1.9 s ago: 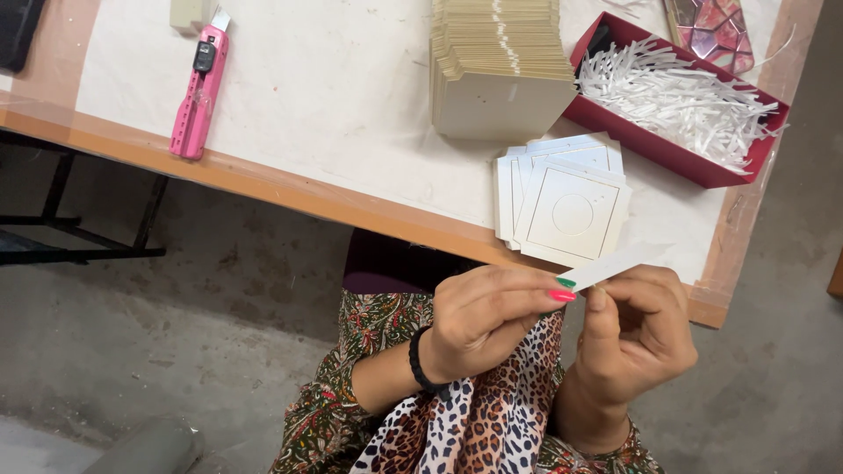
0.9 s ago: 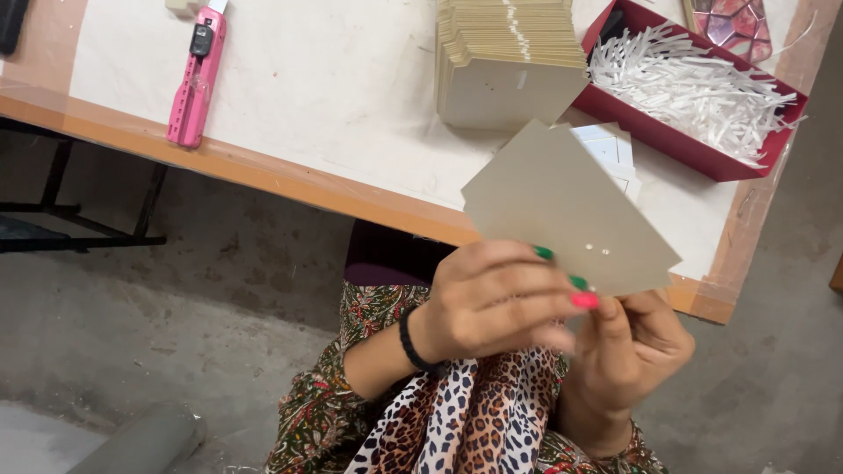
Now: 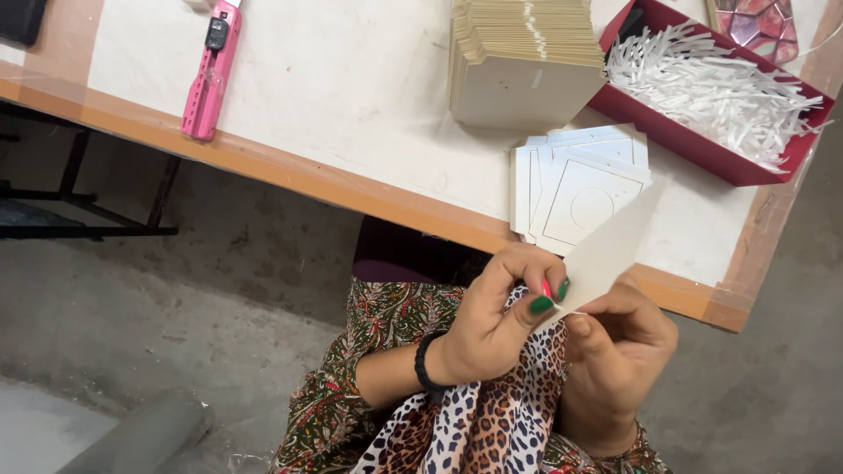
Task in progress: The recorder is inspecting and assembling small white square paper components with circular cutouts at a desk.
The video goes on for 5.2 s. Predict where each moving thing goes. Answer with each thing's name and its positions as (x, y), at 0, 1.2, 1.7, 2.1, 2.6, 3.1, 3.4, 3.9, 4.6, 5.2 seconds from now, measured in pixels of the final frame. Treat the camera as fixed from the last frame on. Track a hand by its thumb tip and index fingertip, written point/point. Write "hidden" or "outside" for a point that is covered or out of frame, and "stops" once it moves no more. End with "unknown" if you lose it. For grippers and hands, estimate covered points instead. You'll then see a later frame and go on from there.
cream square card with notched corners: (603, 253) (521, 226) (525, 102) (520, 80) (527, 83) stops
phone in pink patterned case: (756, 26) (756, 26) (756, 26) (756, 26) outside outside stops
left hand: (549, 300)/(544, 290) (542, 302)/(522, 289) (484, 152)/(423, 104) (500, 104)/(421, 35) (493, 104)/(419, 45) (496, 110)/(417, 46) (510, 116)/(422, 44) (523, 117)/(415, 48) (514, 230)/(492, 178) (524, 228)/(512, 186)
right hand: (580, 313)/(580, 307) (541, 308)/(561, 300) (584, 84)/(595, 85) (554, 76)/(588, 14) (710, 28)/outside outside (634, 73)/(639, 21) (653, 75)/(660, 21) (703, 96)/(708, 83) (740, 77)/(746, 71)

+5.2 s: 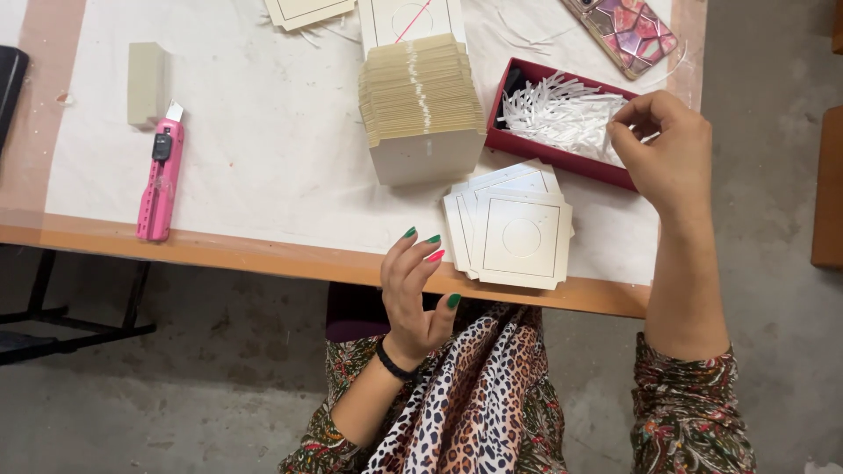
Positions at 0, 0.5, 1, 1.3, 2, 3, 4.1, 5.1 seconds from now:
cream square card with notched corners: (522, 237) (522, 237) (522, 237) (522, 237) (522, 237) (522, 237) (525, 237) (498, 288)
small white ribbon strip: (611, 138) (607, 144) (552, 276) (502, 287) (504, 309) (502, 322) hidden (513, 250)
left hand: (453, 293)/(436, 257) (454, 296)/(436, 258) (523, 307)/(510, 270) (488, 304)/(490, 306) (497, 332)/(503, 322) (488, 329)/(494, 313) (448, 180)/(451, 153) (479, 277)/(479, 222)
right hand: (615, 127)/(619, 121) (615, 131)/(618, 123) (558, 270)/(559, 268) (527, 297)/(514, 279) (519, 289)/(514, 291) (494, 337)/(497, 307) (538, 206)/(543, 203) (513, 243)/(522, 244)

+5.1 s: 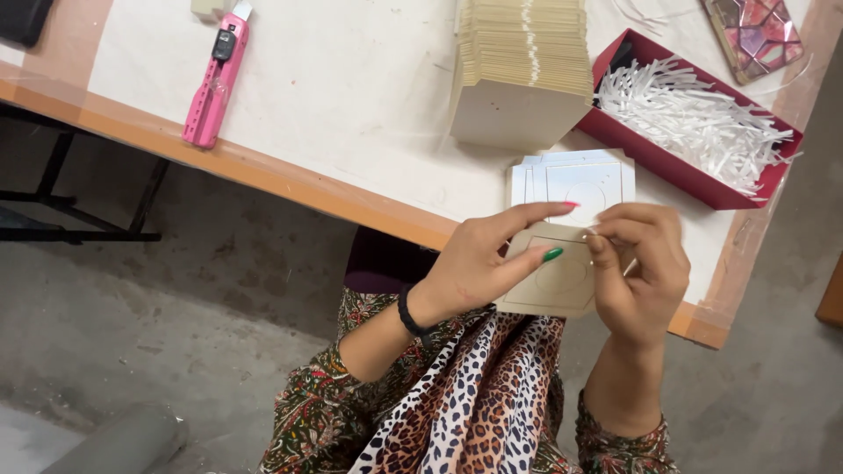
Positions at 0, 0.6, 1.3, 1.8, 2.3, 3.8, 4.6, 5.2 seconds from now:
cream square card with notched corners: (553, 270) (589, 241) (598, 251) (588, 232) (557, 201) (541, 245) (577, 237) (556, 257)
small white ribbon strip: (589, 233) (589, 245) (589, 261) hidden hidden hidden hidden hidden
left hand: (546, 253)/(560, 195) (546, 270)/(547, 251) (538, 264)/(555, 249) (546, 280)/(571, 266) (551, 311)/(566, 281) (540, 283)/(525, 273) (549, 292)/(551, 273) (547, 295)/(538, 283)
right hand: (590, 226)/(600, 228) (554, 265)/(564, 260) (598, 267)/(598, 270) (598, 265)/(599, 270) (588, 271)/(585, 270) unknown

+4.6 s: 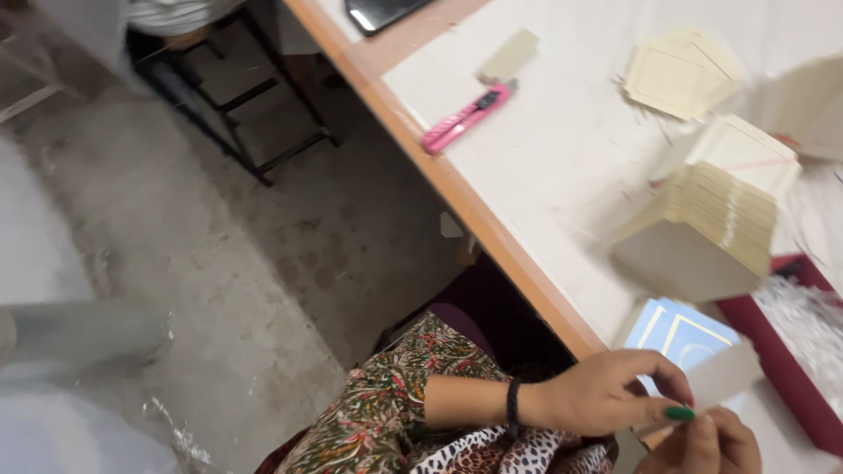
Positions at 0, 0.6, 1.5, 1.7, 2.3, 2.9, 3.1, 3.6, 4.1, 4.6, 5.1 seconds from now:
cream square card with notched corners: (709, 383) (696, 384) (689, 403) (683, 396) (669, 395) (671, 400) (664, 401) (673, 405) (664, 396) (658, 385) (651, 366)
small white ribbon strip: hidden hidden (682, 421) (677, 415) (662, 410) (663, 421) (655, 417) (660, 423) (663, 426) (667, 429) (661, 425)
left hand: (676, 410)/(672, 399) (681, 408)/(667, 398) (666, 406)/(672, 403) (664, 409)/(672, 400) (653, 400)/(654, 394) (654, 412)/(653, 404) (642, 409)/(641, 405) (653, 415)/(658, 408) (658, 411)/(651, 408) (659, 419)/(646, 404) (654, 415)/(644, 400)
right hand: (707, 424)/(697, 423) (690, 424)/(682, 413) (699, 429)/(694, 427) (688, 422)/(682, 417) (667, 419)/(672, 410) (673, 428)/(671, 424) (672, 423)/(669, 422) (679, 430)/(678, 435) (675, 425)/(667, 425) (659, 429)/(673, 427) (660, 423)/(668, 427)

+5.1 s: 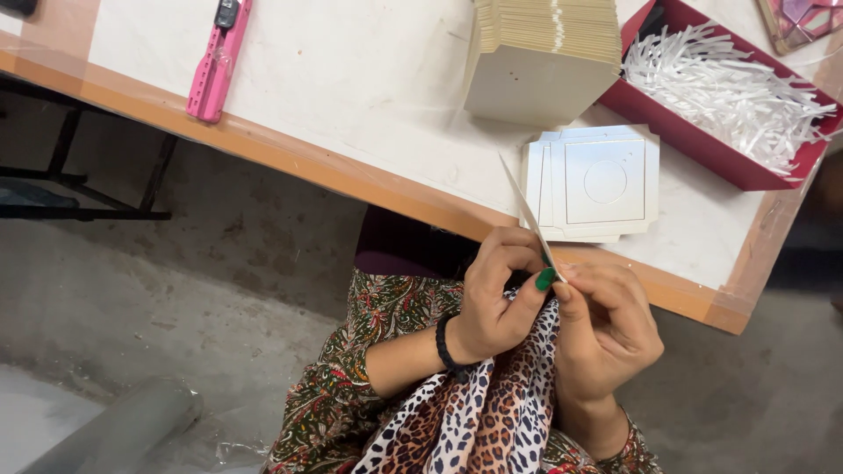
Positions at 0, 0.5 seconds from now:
cream square card with notched corners: (531, 221) (524, 71)
left hand: (548, 276)/(537, 261) (543, 101)/(424, 11)
right hand: (561, 275)/(570, 274) (568, 45)/(587, 37)

